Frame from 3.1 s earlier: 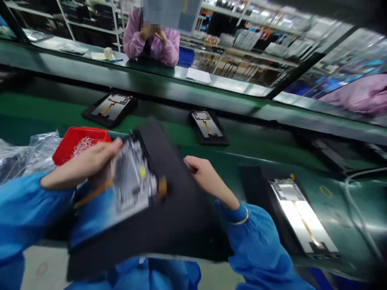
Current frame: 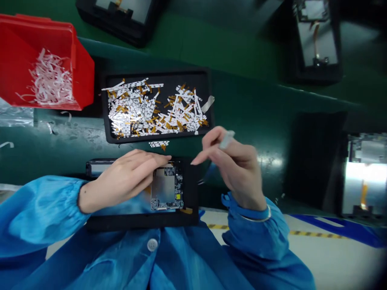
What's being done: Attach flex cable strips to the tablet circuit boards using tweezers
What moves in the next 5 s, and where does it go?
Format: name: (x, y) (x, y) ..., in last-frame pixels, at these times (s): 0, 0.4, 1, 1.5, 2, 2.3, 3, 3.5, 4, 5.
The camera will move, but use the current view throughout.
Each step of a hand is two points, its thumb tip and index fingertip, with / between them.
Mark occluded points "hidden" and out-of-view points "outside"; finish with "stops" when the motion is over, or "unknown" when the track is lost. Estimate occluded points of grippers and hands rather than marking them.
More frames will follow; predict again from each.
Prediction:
metal tweezers: (216, 157) (197, 147) (198, 146) (199, 146) (208, 152) (232, 213) (183, 235) (182, 235) (178, 227) (187, 238)
left hand: (155, 171)/(167, 162) (161, 176)/(171, 166) (159, 182)/(171, 172) (156, 181)/(170, 172) (158, 181)/(170, 174) (171, 197)/(174, 190) (169, 189)/(163, 187) (167, 188)/(163, 185) (169, 190)/(165, 186) (170, 190)/(166, 186)
right hand: (205, 146)/(194, 161) (183, 153)/(193, 145) (182, 151)/(196, 146) (183, 151)/(197, 148) (193, 151)/(203, 151) (212, 204)/(213, 214) (182, 214)/(172, 215) (181, 214)/(175, 214) (180, 213)/(176, 212) (180, 211)/(177, 211)

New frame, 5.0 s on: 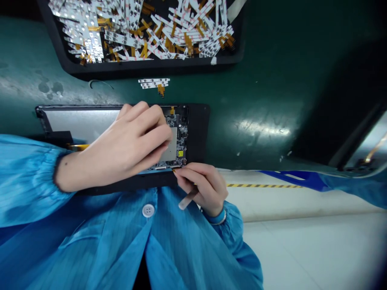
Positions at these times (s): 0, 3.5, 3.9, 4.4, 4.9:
metal tweezers: (189, 198) hidden hidden outside (195, 64)

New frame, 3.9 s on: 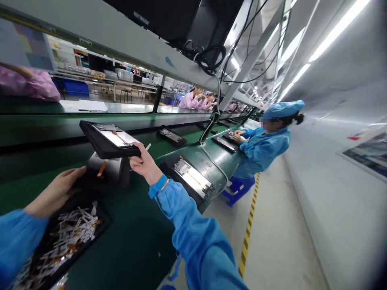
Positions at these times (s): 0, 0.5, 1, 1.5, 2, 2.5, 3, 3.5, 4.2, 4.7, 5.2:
open tablet assembly on black foam pad: (112, 139) (65, 191) outside outside stops
metal tweezers: (140, 155) (119, 195) (83, 263) (59, 259) outside outside outside outside (85, 273) (87, 268) (87, 268)
right hand: (131, 142)/(130, 147) (86, 238)/(90, 213) (85, 264)/(73, 274) (50, 275)/(54, 273) outside outside outside outside (78, 265)/(83, 276) outside/(85, 273) outside/(86, 272)

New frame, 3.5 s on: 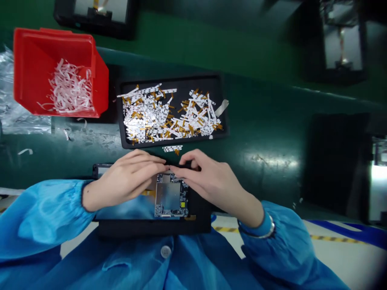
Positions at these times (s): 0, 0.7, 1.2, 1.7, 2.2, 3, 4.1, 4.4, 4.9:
metal tweezers: (189, 167) (214, 157) (211, 153) (211, 153) (213, 154) (216, 258) (186, 237) (185, 238) (187, 242)
white flex cable strip with orange tab: (168, 168) (179, 169) (184, 171) (180, 170) stops
left hand: (155, 173)/(168, 170) (165, 178)/(181, 171) (182, 176)/(185, 170) (167, 188)/(179, 180) (167, 187)/(182, 179) (189, 217)/(182, 208) (178, 201)/(175, 198) (178, 202)/(175, 199) (180, 220)/(178, 214)
right hand: (181, 172)/(173, 170) (214, 147)/(207, 156) (192, 160)/(206, 154) (193, 160)/(207, 154) (192, 163)/(207, 158) (202, 240)/(195, 221) (185, 228)/(181, 223) (185, 228)/(181, 222) (184, 225)/(181, 221)

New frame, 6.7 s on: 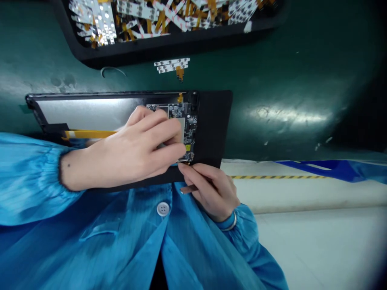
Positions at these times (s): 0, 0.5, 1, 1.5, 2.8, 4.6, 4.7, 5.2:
metal tweezers: (190, 189) (190, 186) (184, 183) (196, 176) (200, 171) (204, 160) (205, 160) (209, 164)
left hand: (173, 154)/(172, 153) (169, 152)/(174, 151) (178, 158)/(176, 149) (177, 157)/(175, 151) (176, 163)/(179, 156) unknown
right hand: (187, 176)/(179, 166) (187, 172)/(181, 165) (189, 172)/(178, 169) (190, 166)/(182, 166) (184, 165)/(186, 169) (183, 163)/(196, 164) (183, 163)/(195, 163) (185, 167)/(191, 166)

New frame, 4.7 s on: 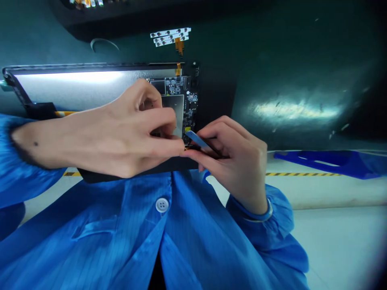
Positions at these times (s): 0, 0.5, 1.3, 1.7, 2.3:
metal tweezers: (206, 144) (211, 149) (213, 150) (207, 145) (206, 146)
left hand: (168, 151)/(165, 149) (152, 134)/(165, 123) (196, 143)/(181, 148) (177, 143)/(177, 129) (183, 146)/(178, 140)
right hand: (182, 149)/(195, 149) (184, 154)/(190, 151) (190, 149)/(194, 155) (186, 150)/(191, 153) (187, 149)/(191, 153)

